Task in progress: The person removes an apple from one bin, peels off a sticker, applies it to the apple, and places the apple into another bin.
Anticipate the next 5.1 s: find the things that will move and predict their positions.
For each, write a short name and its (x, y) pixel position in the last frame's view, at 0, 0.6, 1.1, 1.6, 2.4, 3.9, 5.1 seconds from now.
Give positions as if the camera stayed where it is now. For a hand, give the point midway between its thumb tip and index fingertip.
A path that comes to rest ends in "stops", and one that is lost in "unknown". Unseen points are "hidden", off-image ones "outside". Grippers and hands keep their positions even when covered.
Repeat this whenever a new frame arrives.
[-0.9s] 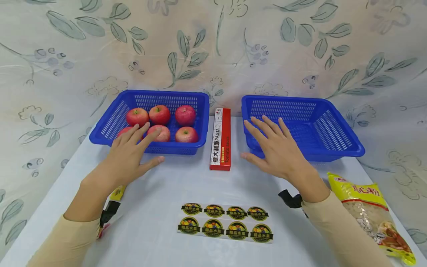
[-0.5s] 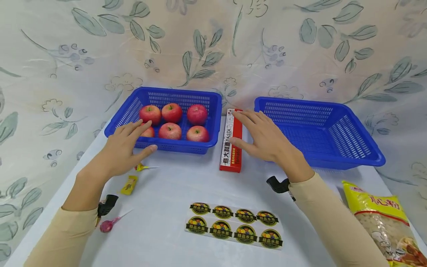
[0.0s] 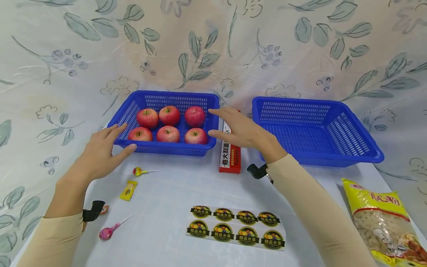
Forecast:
red apple: (195, 137) (195, 137) (195, 137) (195, 137) (195, 137) (201, 125) (248, 164)
left hand: (131, 136) (117, 134) stops
right hand: (210, 122) (194, 119) (186, 124) (187, 127) (188, 134) (195, 125) (244, 164)

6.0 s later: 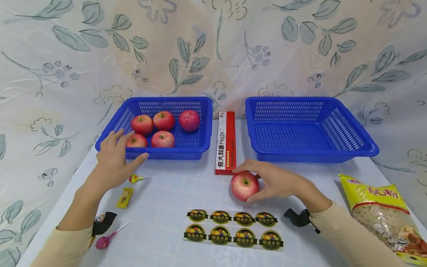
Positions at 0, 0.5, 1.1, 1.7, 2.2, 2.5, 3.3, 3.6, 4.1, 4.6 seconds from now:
sheet of fruit stickers: (232, 228) (232, 228) (232, 228) (234, 229) (236, 238) stops
round black and gold sticker: (197, 215) (197, 215) (197, 215) (198, 216) (203, 216) (204, 212) (207, 208) stops
left hand: (140, 144) (189, 172) (203, 204) (201, 211) (204, 214) (204, 213) (206, 209) (206, 210) (207, 209) (206, 205)
right hand: (241, 188) (240, 189) (241, 188) (244, 200) (235, 205) (228, 206) (214, 216) (213, 218) stops

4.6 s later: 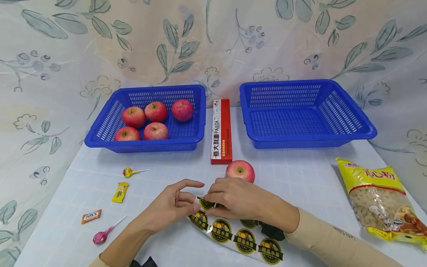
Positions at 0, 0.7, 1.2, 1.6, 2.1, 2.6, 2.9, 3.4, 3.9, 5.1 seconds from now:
sheet of fruit stickers: (236, 227) (236, 227) (236, 228) (236, 226) (229, 222) (203, 227) stops
round black and gold sticker: (206, 202) (208, 201) (209, 200) (204, 196) (208, 193) (213, 188) (218, 188) (222, 190) (227, 192) (234, 195)
left hand: (202, 198) (201, 202) (201, 195) (200, 194) (190, 198) (168, 210) (168, 209) (203, 200) (217, 201) (225, 200)
right hand: (206, 210) (205, 210) (205, 205) (209, 203) (213, 194) (224, 191) (230, 192) (231, 195) (233, 199) (247, 200)

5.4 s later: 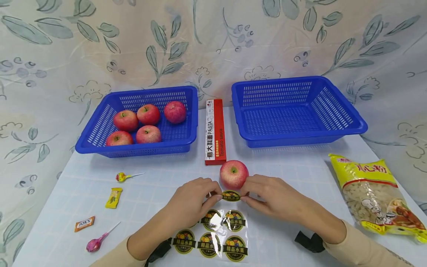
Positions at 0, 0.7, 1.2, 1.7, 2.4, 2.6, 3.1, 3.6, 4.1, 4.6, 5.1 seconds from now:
round black and gold sticker: (231, 196) (235, 190) (233, 187) (232, 181) (231, 180) (231, 181) (231, 181) (232, 183) (233, 186) stops
left hand: (222, 199) (225, 196) (223, 192) (222, 187) (220, 184) (219, 182) (223, 183) (226, 174) (227, 177) stops
right hand: (244, 201) (249, 193) (247, 190) (246, 184) (244, 183) (244, 183) (244, 183) (245, 183) (239, 178) stops

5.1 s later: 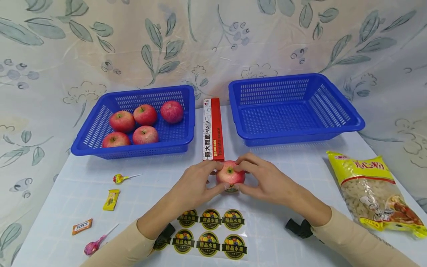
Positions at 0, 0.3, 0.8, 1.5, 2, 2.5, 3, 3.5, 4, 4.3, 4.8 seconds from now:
red apple: (230, 175) (230, 175) (230, 175) (231, 175) (231, 176) (231, 177) (230, 177) (230, 177) (238, 175) (247, 165) (262, 142)
round black and gold sticker: (232, 188) (231, 187) (232, 187) (231, 188) (232, 189) (232, 189) (232, 189) (232, 189) (238, 188) (247, 179) (261, 156)
left hand: (227, 178) (228, 179) (226, 181) (226, 183) (228, 182) (227, 184) (226, 184) (228, 180) (229, 152) (232, 145) (239, 138)
right hand: (237, 181) (236, 181) (236, 181) (237, 182) (237, 183) (234, 183) (233, 180) (233, 179) (241, 179) (251, 168) (268, 146)

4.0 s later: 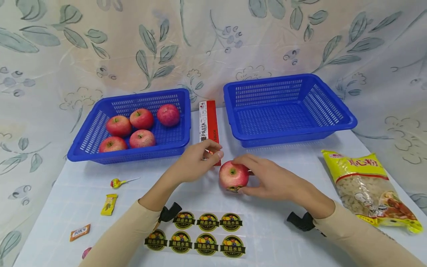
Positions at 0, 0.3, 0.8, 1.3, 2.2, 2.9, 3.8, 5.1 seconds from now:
red apple: (234, 176) (243, 165) (257, 142) (261, 125) (257, 108) (251, 104) (247, 109) (243, 107)
round black and gold sticker: (234, 188) (243, 179) (255, 156) (259, 138) (257, 117) (251, 113) (249, 116) hidden
left hand: (224, 153) (228, 146) (234, 139) (238, 139) (239, 140) (239, 140) (238, 142) (192, 139)
right hand: (237, 179) (247, 169) (262, 146) (267, 127) (260, 105) (253, 103) (250, 107) (227, 103)

